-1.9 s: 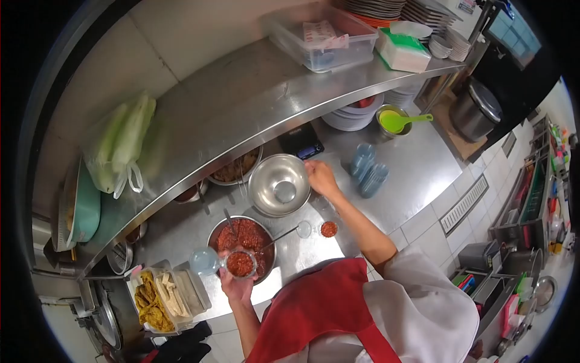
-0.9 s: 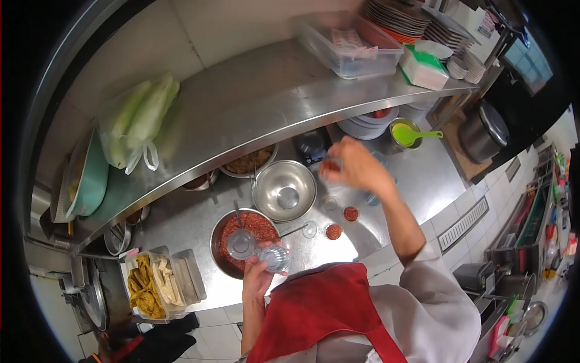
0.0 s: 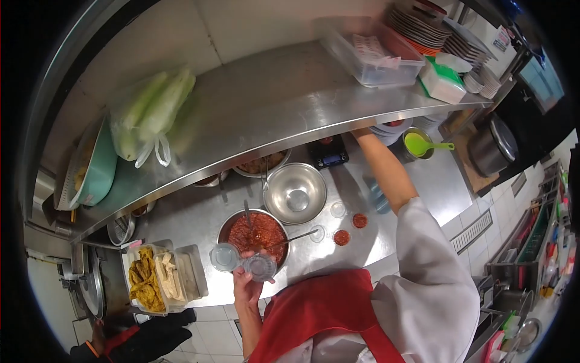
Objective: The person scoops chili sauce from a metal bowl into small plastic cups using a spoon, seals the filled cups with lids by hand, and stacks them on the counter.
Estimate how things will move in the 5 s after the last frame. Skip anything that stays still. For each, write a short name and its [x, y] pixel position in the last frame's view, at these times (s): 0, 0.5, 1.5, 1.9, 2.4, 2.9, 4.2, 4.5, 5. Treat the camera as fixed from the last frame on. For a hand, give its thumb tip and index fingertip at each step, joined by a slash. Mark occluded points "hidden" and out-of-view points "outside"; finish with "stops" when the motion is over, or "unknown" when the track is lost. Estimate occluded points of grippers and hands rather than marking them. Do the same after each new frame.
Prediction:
long metal spoon: [292, 239] [292, 239] [292, 239] [292, 239] [292, 239] [292, 239] [292, 239] [272, 252] [269, 246]
stack of clear lidded plastic cups: [259, 267] [257, 267] [280, 269] [326, 279] [352, 276] [349, 273] [270, 298] [234, 292] [231, 299]
small clear plastic sauce cup: [326, 140] [326, 140] [342, 207] [375, 267] [365, 256] [362, 249] [340, 238] stops
left hand: [249, 275]/[250, 252] [246, 276]/[247, 253] [274, 271]/[282, 246] [325, 279]/[336, 250] [351, 289]/[358, 273] [351, 285]/[354, 267] [258, 301]/[266, 279] [222, 295]/[226, 280] [219, 303]/[220, 290]
right hand: [341, 106]/[347, 99] [334, 113]/[339, 102] [348, 225]/[342, 196] [382, 281]/[373, 256] [365, 270]/[365, 250] [362, 263]/[366, 247] [371, 224]/[382, 217] [284, 252]/[281, 246] [280, 241]/[280, 242]

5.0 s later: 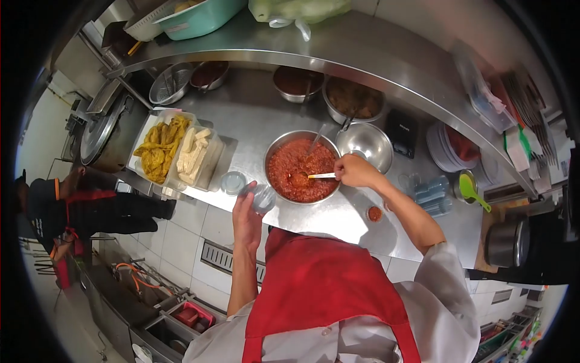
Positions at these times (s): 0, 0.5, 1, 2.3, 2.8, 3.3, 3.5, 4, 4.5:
long metal spoon: [321, 176] [330, 159] [340, 150] [324, 158] [331, 162] [353, 166] [363, 168] [391, 173] [391, 173]
stack of clear lidded plastic cups: [262, 198] [291, 169] [287, 163] [293, 164] [282, 162] [309, 172] [319, 173] [313, 169] [238, 164]
small clear plastic sauce cup: [263, 196] [291, 168] [288, 163] [293, 163] [283, 162] [324, 174] [337, 175] [412, 132] [412, 131]
left hand: [249, 194]/[255, 184] [274, 159]/[287, 151] [270, 153]/[283, 148] [272, 149]/[289, 146] [256, 155]/[276, 147] [311, 168]/[317, 159] [318, 166]/[326, 159] [298, 156]/[308, 153] [222, 156]/[236, 148]
right hand: [342, 175]/[339, 177] [354, 176]/[347, 166] [355, 164]/[350, 159] [348, 176]/[343, 168] [344, 174]/[346, 170] [322, 193]/[326, 158] [333, 194]/[340, 161] [408, 135]/[419, 122] [337, 157]/[325, 144]

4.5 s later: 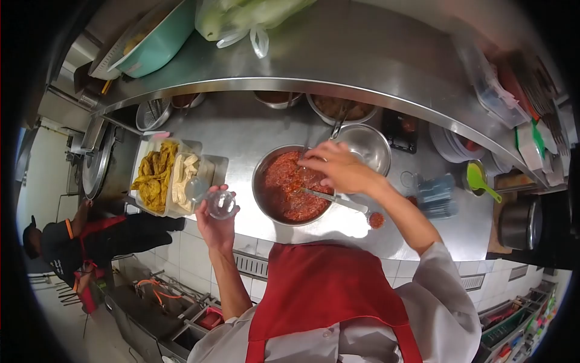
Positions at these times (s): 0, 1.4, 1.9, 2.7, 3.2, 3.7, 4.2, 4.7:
long metal spoon: [333, 199] [333, 199] [333, 199] [333, 199] [333, 199] [319, 196] [341, 201] [341, 201]
stack of clear lidded plastic cups: [220, 204] [295, 230] [303, 222] [286, 218] [287, 227] [255, 238] [266, 243] [308, 239]
small clear plastic sauce cup: [408, 125] [408, 125] [408, 125] [419, 204] [417, 235] stops
left hand: [202, 201]/[215, 187] [275, 208]/[301, 202] [286, 218]/[307, 202] [281, 223]/[286, 194] [281, 233]/[289, 202] [253, 243]/[253, 217] [275, 242]/[272, 221] [297, 242]/[301, 220]
right hand: [323, 180]/[308, 168] [301, 217]/[296, 211] [335, 187]/[335, 179] [417, 219]/[425, 194] [417, 247]/[424, 230] [334, 201]/[332, 188] [279, 257]/[271, 219] [312, 256]/[320, 226]

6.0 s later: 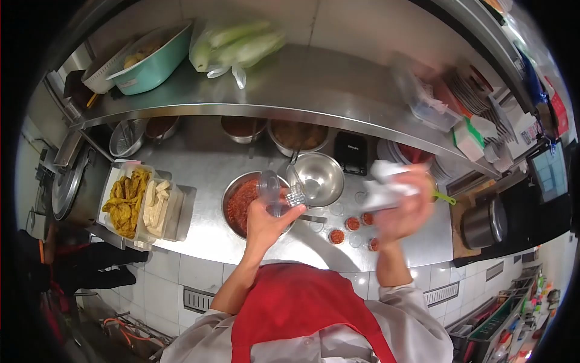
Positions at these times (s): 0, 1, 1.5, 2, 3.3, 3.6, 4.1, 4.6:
stack of clear lidded plastic cups: [285, 197] [270, 199] [273, 199] [280, 243] [348, 341] [391, 341] [429, 342] [430, 348]
white paper tissue: [388, 185] [301, 180] [418, 160] [297, 226] [424, 357] [454, 356] [450, 349] hidden
left hand: [302, 209]/[288, 194] [286, 206]/[270, 192] [291, 211]/[280, 196] [289, 236]/[281, 209] [359, 334]/[352, 332] [396, 336]/[389, 335] [429, 342]/[425, 339] [437, 345]/[431, 342]
right hand: [405, 194]/[396, 180] [308, 182]/[316, 193] [423, 156]/[429, 147] [311, 228]/[306, 220] [424, 358]/[425, 356] [452, 357]/[454, 357] [449, 355]/[449, 356] [442, 349]/[444, 337]

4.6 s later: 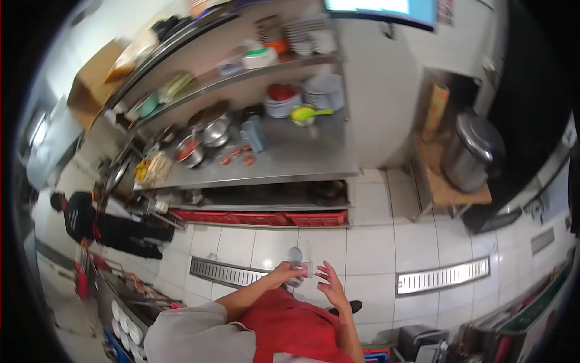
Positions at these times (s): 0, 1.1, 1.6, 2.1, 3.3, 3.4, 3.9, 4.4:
stack of clear lidded plastic cups: [296, 274] [170, 202] [157, 169] [152, 148] [163, 149] stops
empty clear plastic cup: [310, 270] [177, 154] [161, 143] [152, 135] [158, 155] [158, 155] [159, 153] [158, 150]
left hand: [305, 272]/[306, 270] [171, 196]/[174, 197] [157, 163]/[161, 165] [152, 144]/[156, 142] [156, 152]/[160, 152] [156, 151]/[161, 152] [158, 149]/[161, 150] [157, 147]/[161, 147]
right hand: [317, 283]/[323, 265] [174, 155]/[173, 149] [159, 145]/[159, 142] [149, 140]/[153, 132] [178, 141]/[181, 133] [181, 143]/[184, 138] [173, 132]/[174, 132] [174, 142]/[174, 141]

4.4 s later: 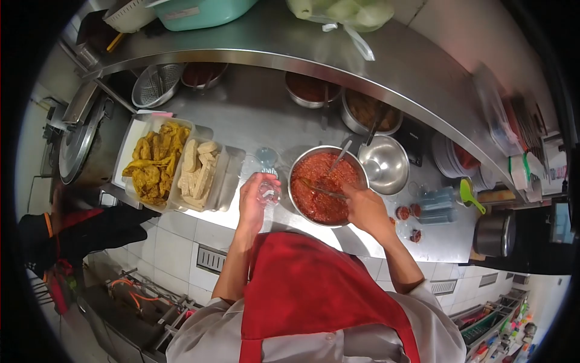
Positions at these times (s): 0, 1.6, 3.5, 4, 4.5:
long metal spoon: [326, 191] [332, 172] hidden hidden [333, 172]

